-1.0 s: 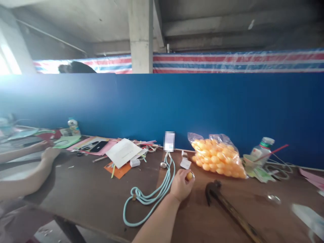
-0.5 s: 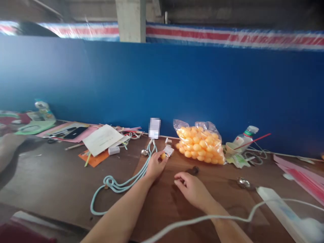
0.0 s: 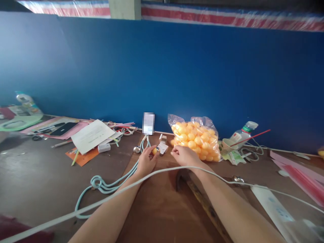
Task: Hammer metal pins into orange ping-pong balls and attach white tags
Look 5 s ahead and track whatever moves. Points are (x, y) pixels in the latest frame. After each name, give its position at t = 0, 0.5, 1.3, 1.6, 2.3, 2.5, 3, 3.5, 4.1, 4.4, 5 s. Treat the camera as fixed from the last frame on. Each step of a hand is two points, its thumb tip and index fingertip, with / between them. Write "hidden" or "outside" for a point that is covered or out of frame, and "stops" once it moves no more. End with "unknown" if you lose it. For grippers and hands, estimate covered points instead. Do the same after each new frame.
claw hammer with wooden handle: (200, 198) (199, 196) (192, 177) (196, 182) (179, 178) (169, 173) (168, 173) (199, 184) (213, 198) stops
left hand: (158, 152)/(156, 146) (155, 151)/(156, 146) (155, 152)/(155, 151) (153, 149)/(153, 150) (154, 150)/(155, 150) (155, 151)/(156, 150) (156, 151)/(157, 152) (153, 151)/(153, 152) stops
right hand: (174, 154)/(175, 155) (196, 195)/(200, 189) (191, 179)/(193, 176) (196, 183)/(198, 179) (178, 177)/(179, 181) (170, 173)/(173, 181) (168, 173)/(172, 181) (199, 185)/(199, 181) (173, 166)/(170, 164) (160, 157)/(159, 152) (161, 155)/(161, 157)

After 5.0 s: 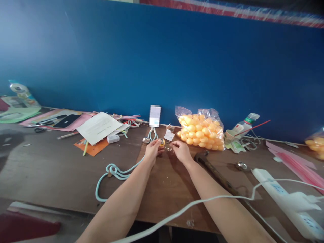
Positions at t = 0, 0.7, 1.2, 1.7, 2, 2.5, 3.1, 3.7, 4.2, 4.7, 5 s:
orange ping-pong ball with metal pins: (162, 143) (167, 146) stops
left hand: (161, 140)/(161, 140) (164, 143)/(165, 143) (166, 143)/(167, 142) (168, 145)/(168, 143) stops

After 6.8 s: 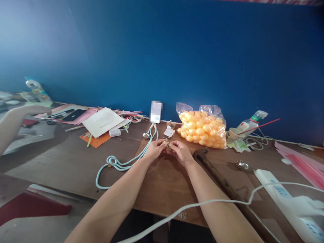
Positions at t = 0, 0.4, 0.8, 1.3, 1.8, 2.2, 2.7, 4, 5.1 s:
claw hammer with wooden handle: (219, 178) (219, 178) (219, 178) (219, 178) (219, 178) (211, 169) (187, 167) (183, 163) (201, 167)
right hand: (169, 144)/(171, 145) (170, 143)/(171, 145) (170, 142)/(171, 146) (169, 142)/(171, 146) (195, 149)/(198, 148) (211, 171)/(215, 174) (186, 163)/(182, 168) (184, 164)/(183, 170) (200, 169)/(203, 172)

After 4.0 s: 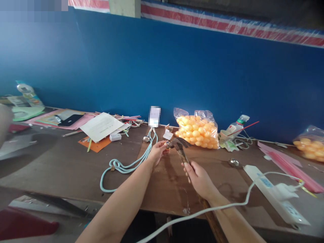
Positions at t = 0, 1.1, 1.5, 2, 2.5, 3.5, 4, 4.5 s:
orange ping-pong ball with metal pins: (169, 145) (167, 143) (167, 144) (164, 143) (162, 141) (167, 144) stops
claw hammer with wooden handle: (186, 161) (200, 165) (212, 169) (217, 173) stops
left hand: (169, 142)/(169, 142) (164, 142)/(166, 141) (164, 141)/(166, 141) (164, 141)/(163, 141) (162, 139)/(161, 140) (167, 143)/(166, 142) stops
right hand: (186, 162)/(184, 169) (199, 167)/(201, 170) (212, 170)/(216, 173) (184, 152)/(183, 151) (172, 141)/(171, 142) (170, 145)/(169, 146) stops

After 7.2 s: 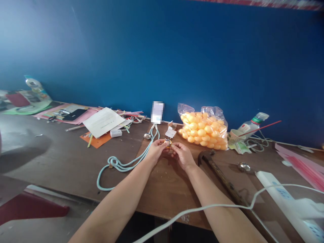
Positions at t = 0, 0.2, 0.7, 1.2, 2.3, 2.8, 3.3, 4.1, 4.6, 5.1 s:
orange ping-pong ball with metal pins: (169, 143) (169, 143) (169, 143) (170, 143) (168, 143) (169, 145) (162, 140) (164, 141) (167, 141) (168, 141)
left hand: (170, 141)/(168, 141) (170, 141)/(168, 141) (172, 142)/(169, 141) (170, 141)/(169, 141) (165, 140)/(168, 142) (170, 143)/(171, 143) (161, 137)/(161, 138) (163, 138)/(163, 139) (166, 139)/(166, 138) (167, 141)/(167, 137)
right hand: (171, 145)/(172, 146) (171, 145)/(172, 146) (171, 145)/(173, 146) (173, 143)/(173, 146) (176, 142)/(173, 146) (171, 144)/(171, 144) (180, 141)/(178, 143) (174, 146)/(171, 148) (175, 147)/(174, 148) (177, 142)/(176, 143)

